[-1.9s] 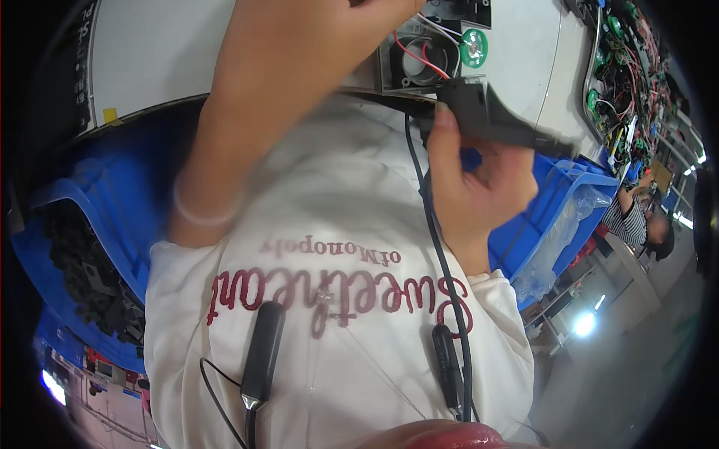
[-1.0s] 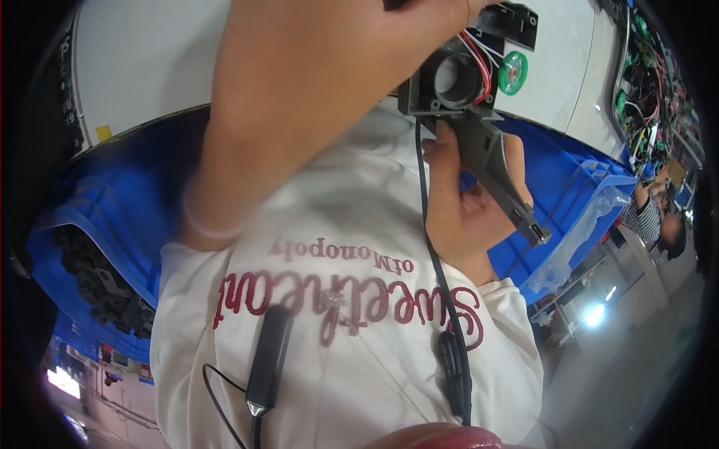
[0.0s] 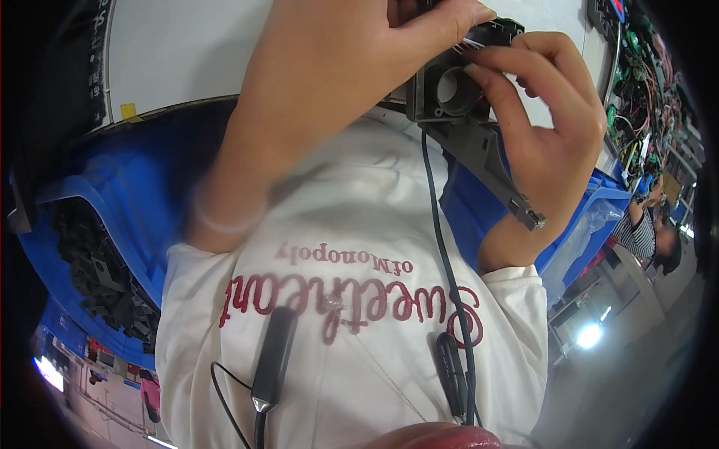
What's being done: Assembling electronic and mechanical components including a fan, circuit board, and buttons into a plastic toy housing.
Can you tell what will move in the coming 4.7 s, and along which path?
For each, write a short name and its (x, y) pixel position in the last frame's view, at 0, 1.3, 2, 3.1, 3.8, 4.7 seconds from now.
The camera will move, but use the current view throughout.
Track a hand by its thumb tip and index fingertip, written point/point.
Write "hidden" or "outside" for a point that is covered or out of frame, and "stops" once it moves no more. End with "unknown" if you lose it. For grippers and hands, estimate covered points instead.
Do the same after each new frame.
dark gray plastic housing with round socket: (449, 73) (455, 72) (458, 67) (444, 63) (445, 73) (466, 68)
long curved gray plastic bracket: (481, 157) (481, 165) (486, 163) (486, 162) (481, 175) (485, 176)
round green speaker: (508, 27) hidden hidden (455, 91) (456, 101) (473, 102)
left hand: (477, 9)/outside (488, 7)/(466, 3) (496, 2)/outside outside outside (463, 127)/(505, 112)
right hand: (485, 78)/(489, 64) (523, 23)/(533, 8) (529, 41)/(539, 37) (487, 97)/(479, 64) (468, 114)/(467, 77) (485, 62)/(503, 52)

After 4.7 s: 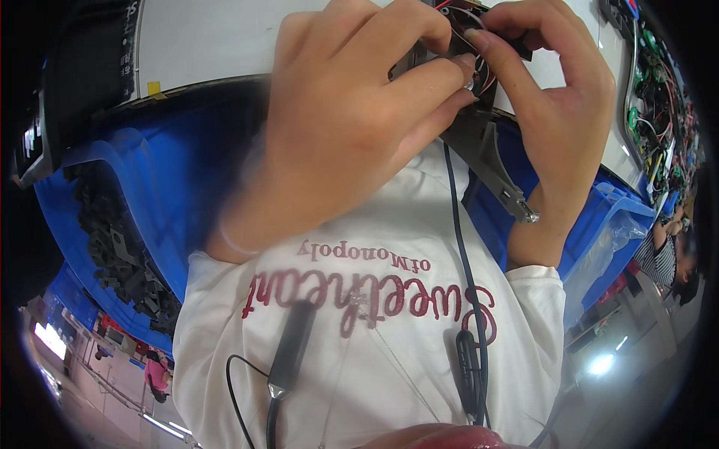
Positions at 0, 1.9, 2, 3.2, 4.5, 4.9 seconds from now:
dark gray plastic housing with round socket: (463, 47) (473, 33) (476, 33) (468, 34) (475, 33) (477, 39)
small black wired switch: hidden (537, 22) (537, 26) (487, 20) stops
dark gray plastic cover: hidden hidden hidden hidden (607, 12) (567, 17)
left hand: (465, 108)/(503, 88) (434, 94)/(461, 83) (432, 93)/(460, 80) (443, 94)/(465, 78) (444, 87)/(465, 64) (449, 95)/(467, 66)
right hand: (487, 46)/(504, 34) (560, 42)/outside (556, 51)/(544, 10) (498, 17)/outside unknown

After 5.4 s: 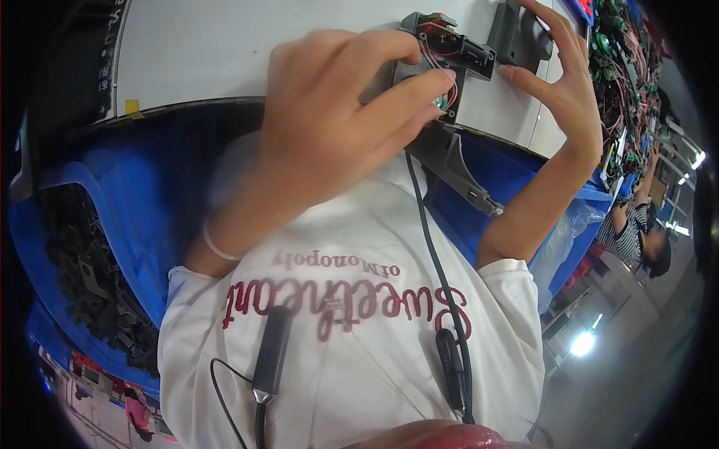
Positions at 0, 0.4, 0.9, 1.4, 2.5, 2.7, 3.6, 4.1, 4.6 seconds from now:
dark gray plastic housing with round socket: (443, 62) (445, 64) (423, 60) (428, 55) (442, 78) (498, 138) hidden hidden hidden
long curved gray plastic bracket: (453, 164) (456, 167) (449, 169) (453, 168) (450, 171) (556, 150) hidden hidden hidden
dark gray plastic cover: (519, 36) (550, 60) (472, 83) (475, 81) (469, 63) (499, 99) hidden hidden hidden
left hand: (410, 109)/(437, 87) (413, 117)/(436, 96) (402, 118)/(412, 96) (418, 115)/(416, 99) (408, 128)/(438, 123) (475, 173)/(501, 85) unknown
right hand: (510, 76)/(522, 2) (530, 94)/(565, 27) (452, 156)/(477, 27) (447, 150)/(460, 32) (481, 87)/(481, 26) (565, 81)/(528, 45) outside outside outside

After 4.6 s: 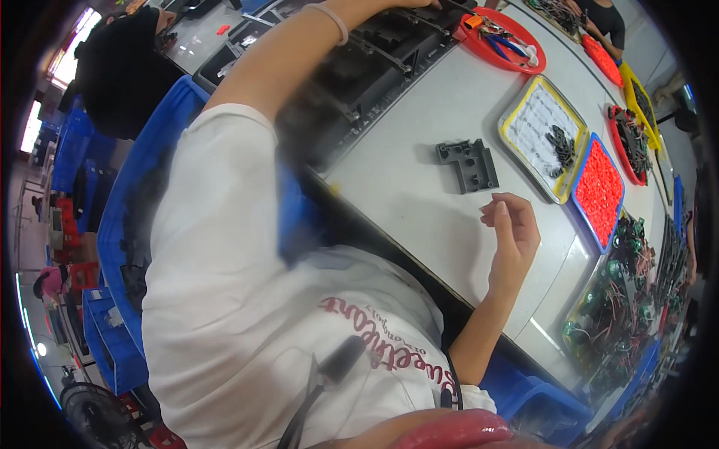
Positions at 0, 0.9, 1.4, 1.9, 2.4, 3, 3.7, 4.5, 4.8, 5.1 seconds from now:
dark gray plastic housing with round socket: hidden hidden hidden (395, 239) (496, 244) stops
small gray button holder: hidden hidden hidden hidden hidden (550, 167) (485, 200) stops
left hand: (435, 6)/outside (176, 153)/(172, 144) (208, 199)/(202, 170) (389, 285)/(393, 214) (481, 199)/(490, 183) (486, 186)/(495, 183) (478, 185)/(489, 181) (477, 198)/(485, 182) (477, 209)/(481, 190) (478, 220)/(493, 200)
right hand: (502, 204)/(496, 197) (476, 211)/(473, 201) (470, 215)/(467, 209) (444, 275)/(451, 214) (523, 236)/(531, 216) (551, 177)/(559, 159) (589, 198)/(592, 194) (498, 219)/(512, 205) (491, 210)/(506, 195) (499, 211)/(513, 197)

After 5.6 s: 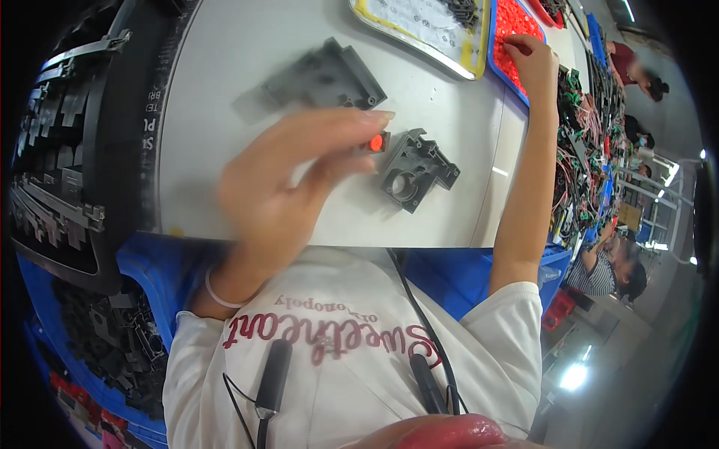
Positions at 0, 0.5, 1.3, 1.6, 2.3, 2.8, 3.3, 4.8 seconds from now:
dark gray plastic housing with round socket: (416, 171) (416, 171) (423, 166) (391, 184) (343, 227) (342, 237) (333, 247) (328, 199)
small gray button holder: (377, 143) (377, 132) (458, 138) (457, 168) (369, 206) (370, 216) (357, 229) (359, 206)
small red button: (375, 143) (383, 132) (448, 163) (462, 171) (373, 206) (372, 216) hidden (364, 208)
small red button: hidden (436, 112) (460, 140) (451, 165) hidden hidden hidden (356, 203)
left hand: (350, 153)/(363, 119) (362, 150)/(363, 102) (408, 210)/(430, 158) (426, 191)/(363, 106) (349, 243)/(358, 123) (312, 254)/(359, 136) (307, 292)/(344, 186) (328, 209)/(329, 124)
right hand: (505, 41)/(506, 36) (453, 120)/(442, 88) (470, 147)/(466, 127) (452, 180)/(457, 150) (387, 215)/(391, 206) (391, 217)/(394, 213) (366, 223)/(363, 213) (637, 158)/(641, 143)

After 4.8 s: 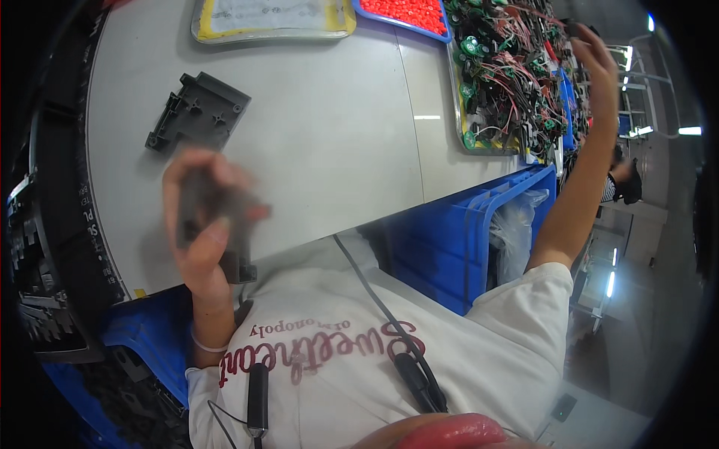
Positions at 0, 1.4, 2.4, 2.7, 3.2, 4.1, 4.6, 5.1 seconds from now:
dark gray plastic housing with round socket: (220, 219) (212, 246) (291, 225) (283, 233) (274, 232) (320, 205) (322, 206) (311, 221)
small gray button holder: (256, 212) (247, 259) hidden hidden hidden hidden hidden hidden
small red button: (262, 212) (251, 260) hidden hidden hidden hidden hidden hidden
small red button: (252, 211) (241, 259) hidden hidden hidden hidden hidden hidden
small brown circuit board with wires: hidden (377, 52) (347, 218) (333, 226) (322, 221) (316, 170) (315, 174) hidden
long curved gray plastic bracket: hidden (295, 126) (234, 256) (227, 266) (221, 268) (313, 251) (350, 228) (335, 238)
round green speaker: hidden (329, 71) hidden hidden (270, 188) (281, 234) (280, 243) (281, 265)
small black wired switch: hidden hidden (359, 152) (329, 175) (316, 181) (287, 214) (286, 231) (286, 246)
left hand: (219, 229)/(206, 150) (205, 270)/(218, 148) (321, 235)/(292, 122) (302, 235)/(279, 116) (278, 251)/(273, 140) (214, 244)/(217, 190) (316, 158)/(309, 149) (296, 180)/(291, 177)
right hand: (579, 43)/(577, 27) (445, 32)/(408, 2) (366, 213)/(374, 206) (350, 219)/(361, 217) (338, 216)/(349, 217) (352, 174)/(348, 156) (415, 210)/(404, 206) (342, 239)/(343, 242)

